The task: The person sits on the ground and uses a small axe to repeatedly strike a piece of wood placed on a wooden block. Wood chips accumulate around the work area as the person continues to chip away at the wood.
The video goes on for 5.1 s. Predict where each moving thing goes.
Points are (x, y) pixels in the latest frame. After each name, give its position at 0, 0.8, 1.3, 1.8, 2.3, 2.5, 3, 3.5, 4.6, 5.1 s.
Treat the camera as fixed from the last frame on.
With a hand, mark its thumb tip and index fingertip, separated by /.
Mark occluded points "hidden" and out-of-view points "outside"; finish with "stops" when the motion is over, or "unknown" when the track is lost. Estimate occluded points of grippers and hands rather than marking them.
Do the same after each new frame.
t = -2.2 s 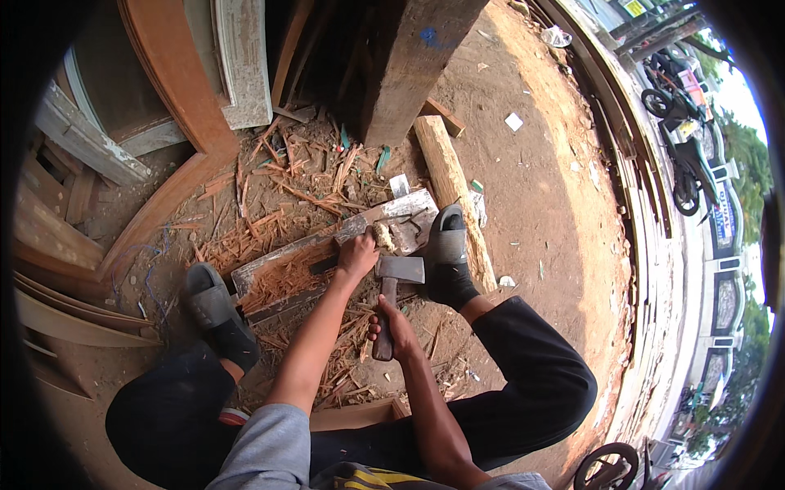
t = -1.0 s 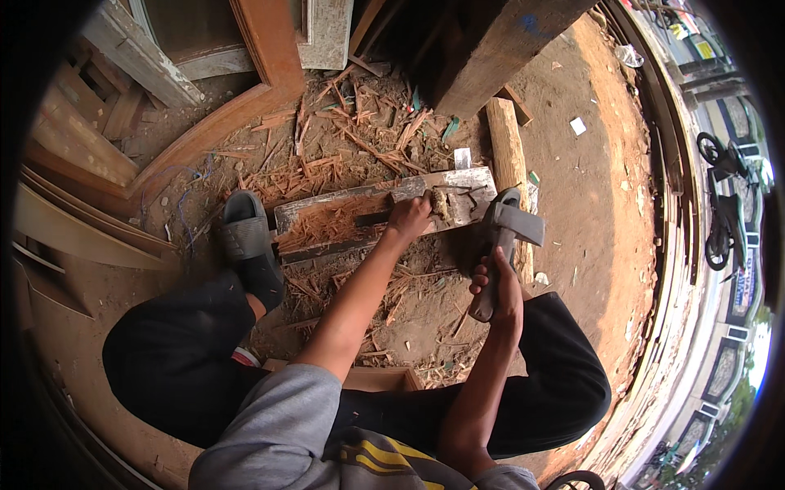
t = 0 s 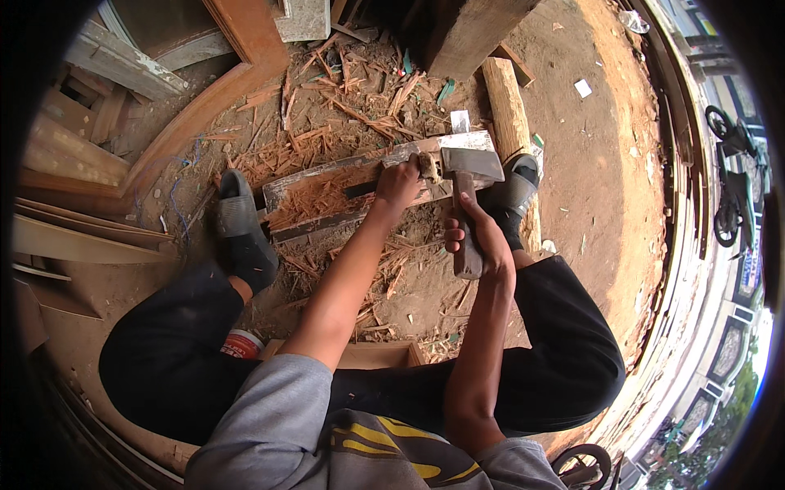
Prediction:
small axe with wooden handle: (466, 196) (542, 203) (508, 208) (470, 210) (454, 203) (524, 212) (470, 207) (448, 203) (578, 178) (570, 173)
chisel with frayed wooden handle: (390, 180) (393, 185) (390, 189) (385, 191) (381, 191) (384, 191) (382, 192) (378, 190) (383, 189) (375, 192)
left hand: (418, 184)/(412, 157) (418, 186)/(410, 160) (432, 160)/(412, 136) (410, 160)/(405, 144) (409, 158)/(402, 143) (411, 158)/(404, 144) (405, 160)/(400, 147) (410, 159)/(400, 145) (409, 161)/(398, 144) (400, 163)/(391, 145)
right hand: (466, 197)/(455, 212) (538, 198)/(521, 205) (510, 205)/(491, 216) (474, 211)/(460, 225) (458, 205)/(448, 218) (530, 212)/(512, 217) (477, 211)/(465, 222) (465, 200)/(456, 213) (566, 168)/(550, 175) (579, 174)/(559, 181)

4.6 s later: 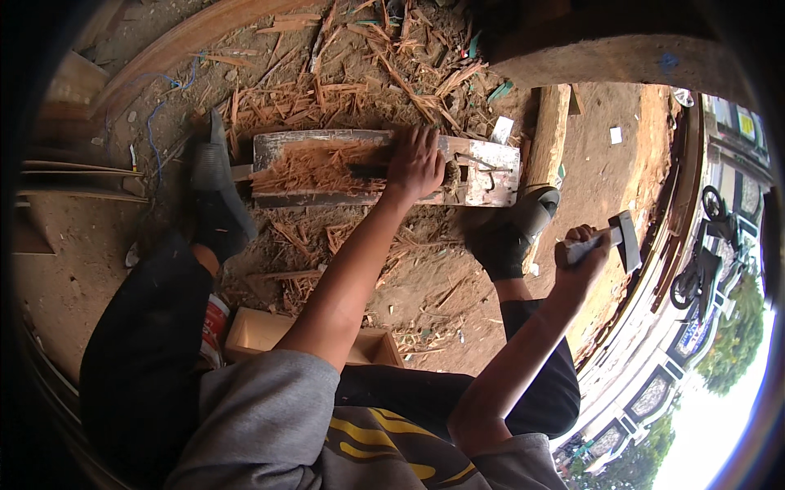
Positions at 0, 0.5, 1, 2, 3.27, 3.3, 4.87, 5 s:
small axe with wooden handle: (604, 241) (603, 240) (529, 235) (483, 293) (408, 281) (406, 285) (351, 276) (357, 272)
chisel with frayed wooden handle: (402, 171) (392, 171) (383, 170) (402, 165) (231, 245) (224, 279) (239, 177) (242, 148)
left hand: (440, 151)/(433, 127) (431, 150)/(426, 126) (424, 148)/(423, 122) (447, 189)/(444, 138) (189, 145)/(212, 157) (177, 187)/(194, 187) (262, 146)/(235, 109) (258, 105)/(239, 86)
right hand: (597, 227)/(580, 227) (610, 244)/(591, 243) (534, 241)/(517, 250) (462, 306)/(459, 306) (374, 295)/(374, 302) (376, 295)/(375, 303) (336, 295)/(345, 289) (344, 295)/(351, 289)

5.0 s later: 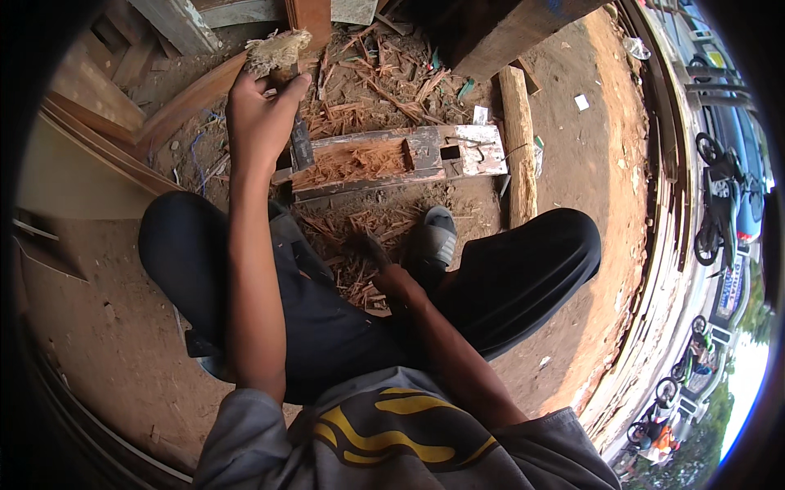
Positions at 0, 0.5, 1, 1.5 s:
chisel with frayed wooden handle: (292, 108) (279, 107) (299, 114) (340, 177)
left hand: (303, 80)/(288, 77) (294, 77)/(277, 79) (314, 81)/(301, 81) (353, 153)/(335, 149)

